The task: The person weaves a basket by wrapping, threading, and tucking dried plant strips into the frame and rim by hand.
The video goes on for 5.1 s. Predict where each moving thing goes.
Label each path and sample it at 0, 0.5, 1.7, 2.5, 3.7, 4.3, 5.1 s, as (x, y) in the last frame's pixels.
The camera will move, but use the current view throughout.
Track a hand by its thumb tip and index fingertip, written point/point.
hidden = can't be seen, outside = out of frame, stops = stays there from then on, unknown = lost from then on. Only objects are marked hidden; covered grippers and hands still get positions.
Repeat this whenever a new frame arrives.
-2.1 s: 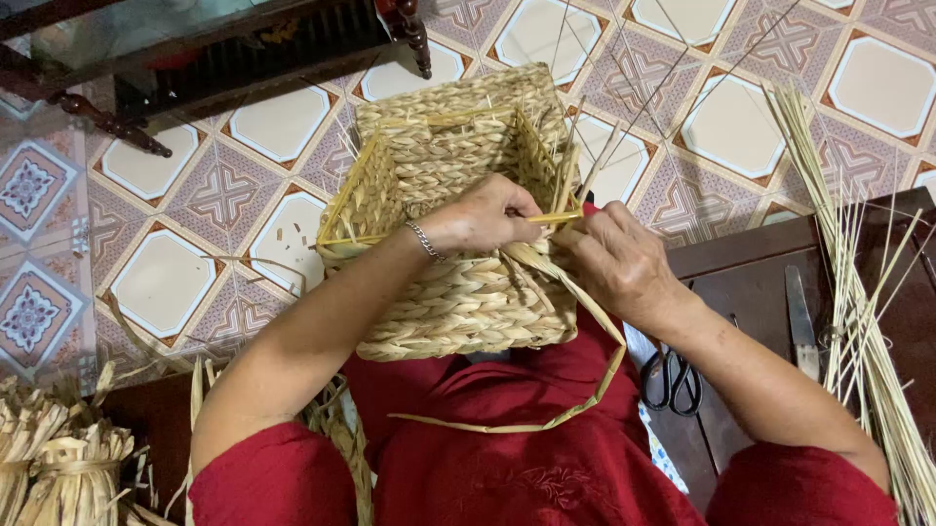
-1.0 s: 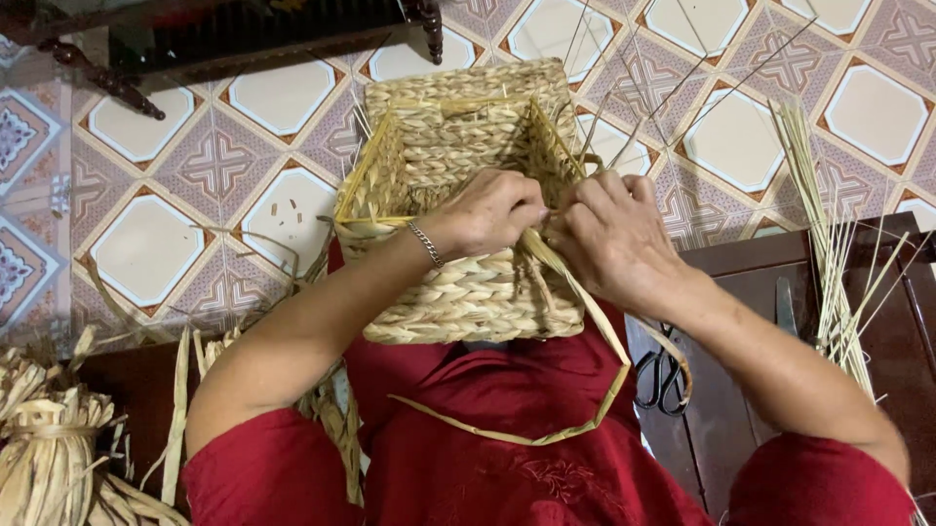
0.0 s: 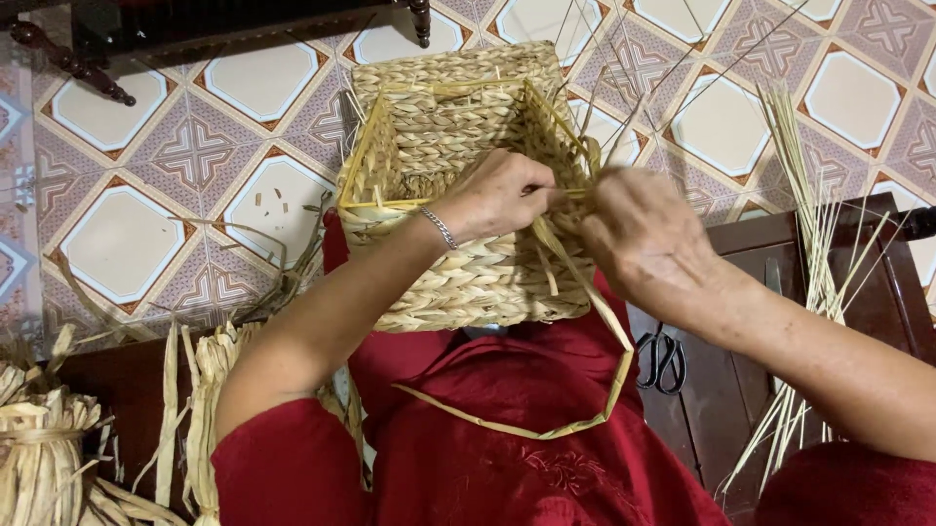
woven rectangular basket with yellow frame: (465, 207) (471, 203) (477, 207) (490, 207) (495, 210) (481, 207) (481, 212)
long dried plant strip: (614, 394) (607, 393) (598, 399) (582, 368) (614, 339) (711, 260) (694, 270)
dried plant strip with brown tip: (597, 197) (604, 224) (712, 250) (635, 224) (613, 263) (603, 253) (611, 234)
left hand: (553, 197)/(543, 215) (564, 189)/(550, 205) (553, 188)/(563, 163) (537, 214)/(590, 194) (578, 234)/(565, 238) (572, 194)/(567, 191) (568, 199)/(563, 209)
right hand: (594, 219)/(604, 231) (588, 268)/(599, 257) (846, 286)/(876, 285) (590, 277)/(594, 253) (602, 221)/(622, 217) (709, 234)/(717, 216) (633, 244)/(657, 252)

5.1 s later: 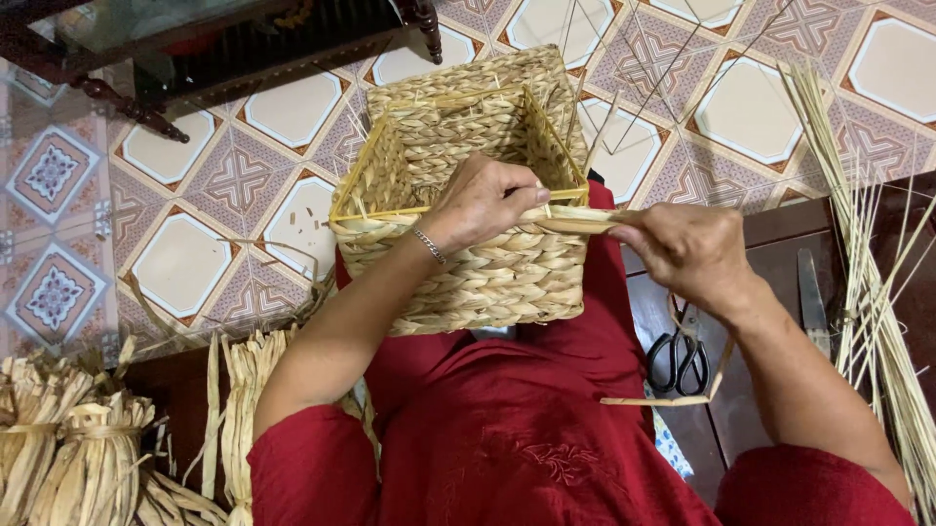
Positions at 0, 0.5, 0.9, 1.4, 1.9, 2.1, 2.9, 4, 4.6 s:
long dried plant strip: (687, 256) (734, 232) (744, 216) (577, 291) (617, 320) (623, 321) (621, 310) stops
dried plant strip with brown tip: (592, 225) (644, 225) (688, 232) (575, 139) (572, 154) (579, 143) (570, 129) (455, 183) (470, 255)
left hand: (543, 193)/(541, 204) (544, 181)/(559, 167) (562, 220)/(576, 206) (551, 200)/(544, 183) (559, 237)/(548, 204) (567, 243)/(549, 203) (539, 206)/(516, 165) (500, 221)/(491, 209) (490, 196)/(504, 166)
right hand: (615, 233)/(643, 240) (703, 227)/(708, 223) (773, 208)/(818, 201) (575, 262)/(569, 252) (567, 202)/(566, 190) (559, 200)/(563, 189) (565, 196)/(588, 195) (577, 201)/(575, 184) (586, 210)/(585, 198)

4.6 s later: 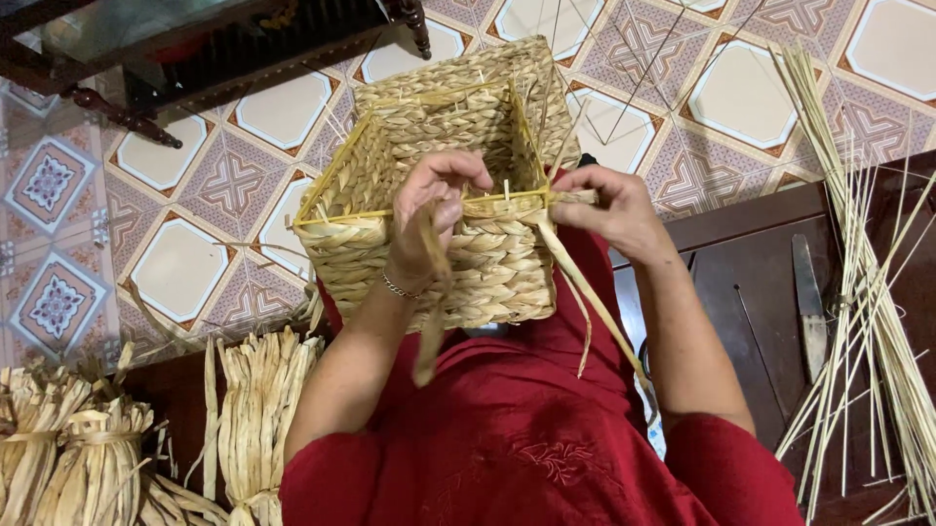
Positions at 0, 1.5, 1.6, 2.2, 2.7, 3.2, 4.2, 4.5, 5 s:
woven rectangular basket with yellow frame: (431, 210) (443, 206) (442, 205) (440, 201) (404, 197) (481, 155) (468, 193) (468, 192) (458, 197)
long dried plant strip: (600, 310) (596, 291) (596, 294) (594, 295) (554, 263) (490, 325) (468, 236) (463, 243) (450, 236)
dried plant strip with brown tip: (436, 256) (617, 190) (619, 199) (622, 207) (559, 150) (495, 164) (423, 236) (428, 243) (413, 256)
left hand: (455, 196)/(471, 164) (526, 182)/(530, 185) (530, 188)/(524, 194) (547, 175)/(515, 205) (437, 127)/(441, 144) (321, 166)/(320, 203) (345, 216)/(354, 224) (349, 213)/(362, 221) (358, 217)/(350, 203)
right hand: (565, 205)/(563, 192) (664, 171)/(670, 148) (653, 170)/(660, 146) (696, 148)/(689, 162) (659, 176)/(652, 182) (622, 108)/(625, 89) (350, 306)/(362, 260) (367, 269)/(341, 254) (373, 231)/(372, 221)

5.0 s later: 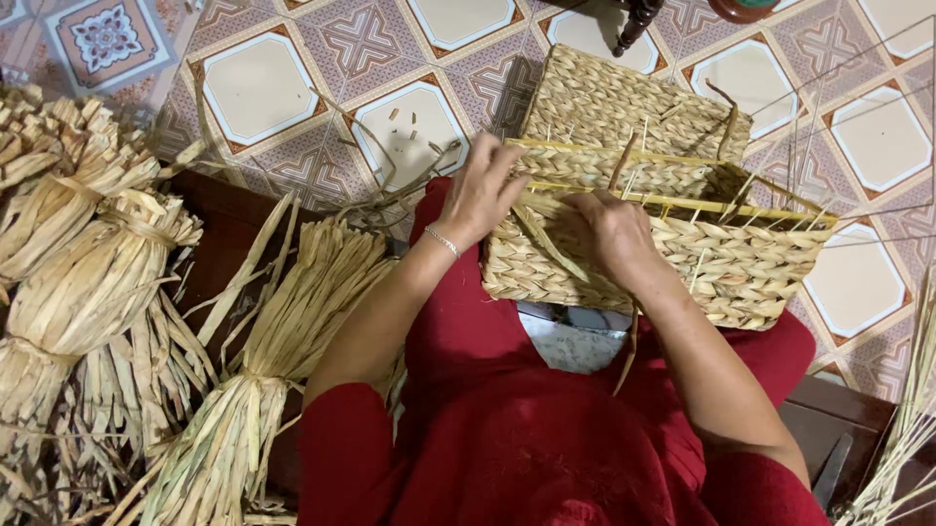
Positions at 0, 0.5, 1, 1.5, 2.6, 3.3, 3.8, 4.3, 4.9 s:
woven rectangular basket with yellow frame: (654, 234) (662, 232) (658, 230) (664, 225) (666, 232) stops
long dried plant strip: (622, 263) (616, 202) (638, 253) (624, 239) (613, 276) (633, 273) (608, 260) stops
dried plant strip with brown tip: (553, 248) (568, 259) (559, 260) (568, 249) (583, 236) (596, 230) (595, 210) (605, 202) (605, 207)
left hand: (524, 177)/(520, 156) (542, 225)/(524, 206) (529, 193)/(539, 185) (515, 202)/(515, 200) (555, 200)/(530, 203) (529, 220)/(562, 197) (559, 206)/(550, 202) (549, 199)/(553, 196) (544, 170)/(544, 181)
right hand: (556, 211)/(559, 200) (592, 175)/(572, 173) (576, 185)/(575, 190) (562, 182)/(585, 188) (566, 238)/(581, 240) (586, 220)/(588, 219) (589, 189)/(607, 192) (586, 192)/(613, 184) (584, 210)/(608, 213)

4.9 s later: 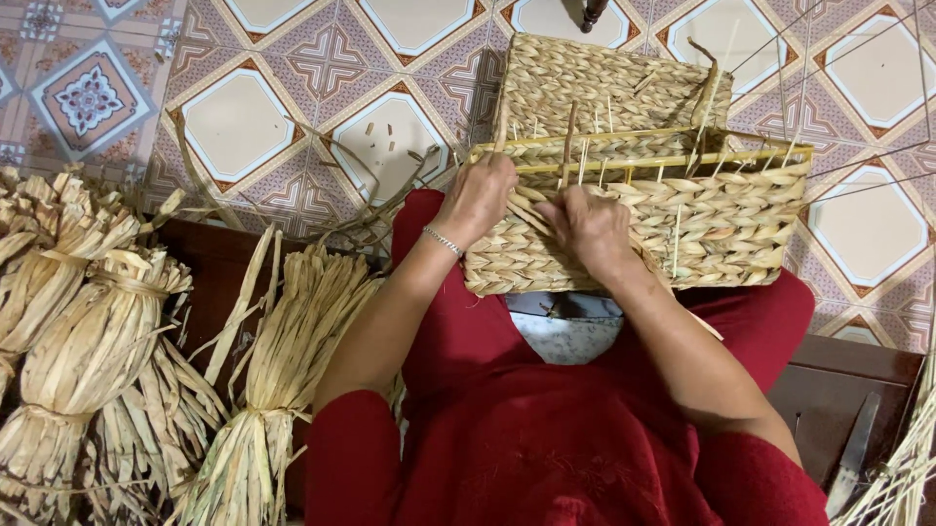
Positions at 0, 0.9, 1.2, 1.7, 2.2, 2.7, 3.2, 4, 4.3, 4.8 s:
woven rectangular basket with yellow frame: (635, 210) (634, 206) (617, 204) (594, 207) (589, 208) (555, 226) (573, 227) (570, 229) (560, 237) (560, 237)
long dried plant strip: (570, 245) (607, 268) (586, 280) (571, 277) (557, 252) (541, 264) stops
pale dried plant strip: hidden hidden hidden hidden hidden hidden hidden (325, 288) (365, 290) (402, 167)
left hand: (499, 169)/(501, 180) (494, 183)/(492, 181) (497, 176)/(497, 172) (499, 183)/(494, 179) (502, 165)/(501, 178) (497, 183)/(497, 166) (286, 300)/(272, 299) (335, 274)/(344, 271) (375, 285)/(378, 274) (334, 343)/(283, 312)
right hand: (543, 203)/(567, 203) (736, 211)/(748, 223) (724, 243)/(737, 263) (721, 223)/(747, 224) (567, 198)/(574, 197) (603, 199)/(611, 205) (611, 204)/(618, 208) (585, 194)/(604, 185) (425, 277)/(407, 231) (509, 107)/(516, 122)

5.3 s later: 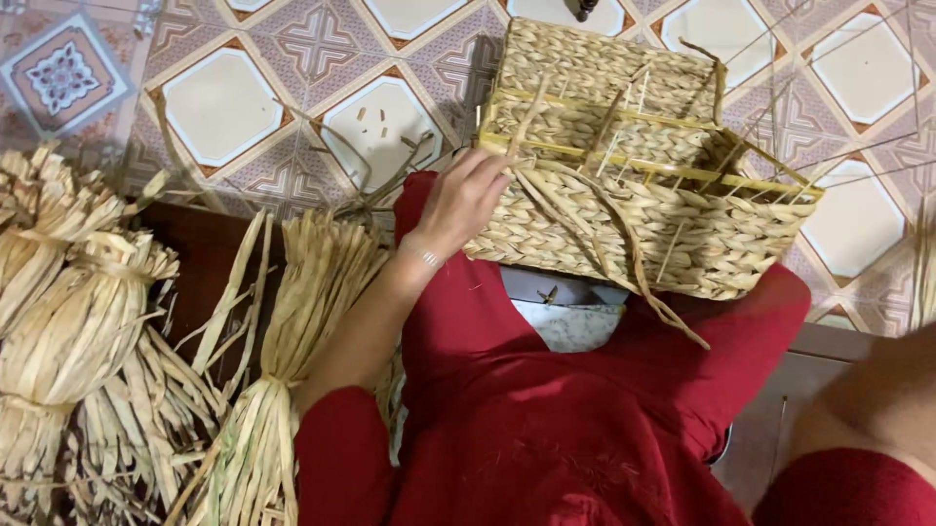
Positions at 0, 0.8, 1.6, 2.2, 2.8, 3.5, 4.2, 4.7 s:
woven rectangular basket with yellow frame: (638, 199) (676, 176) (662, 189) (670, 187) (673, 195) (678, 196) (683, 201) (660, 200)
long dried plant strip: (597, 260) hidden (588, 213) (597, 216) (626, 258) (624, 264) (627, 270) (612, 277)
pale dried plant strip: (511, 188) (661, 256) (656, 266) (688, 222) (626, 278) (618, 294) (625, 309) (616, 304)
left hand: (506, 180)/(507, 163) (531, 181)/(527, 179) (531, 170)/(545, 162) (525, 191)/(556, 163) (542, 180)/(534, 183) (542, 179)/(555, 169) (547, 181)/(552, 175) (528, 176)/(530, 180)
right hand: outside (549, 171)/(560, 170) (583, 210)/(583, 207) (579, 208)/(586, 185) (584, 165)/(594, 173) (583, 175)/(595, 183) (578, 170)/(571, 184) (571, 194)/(590, 207)

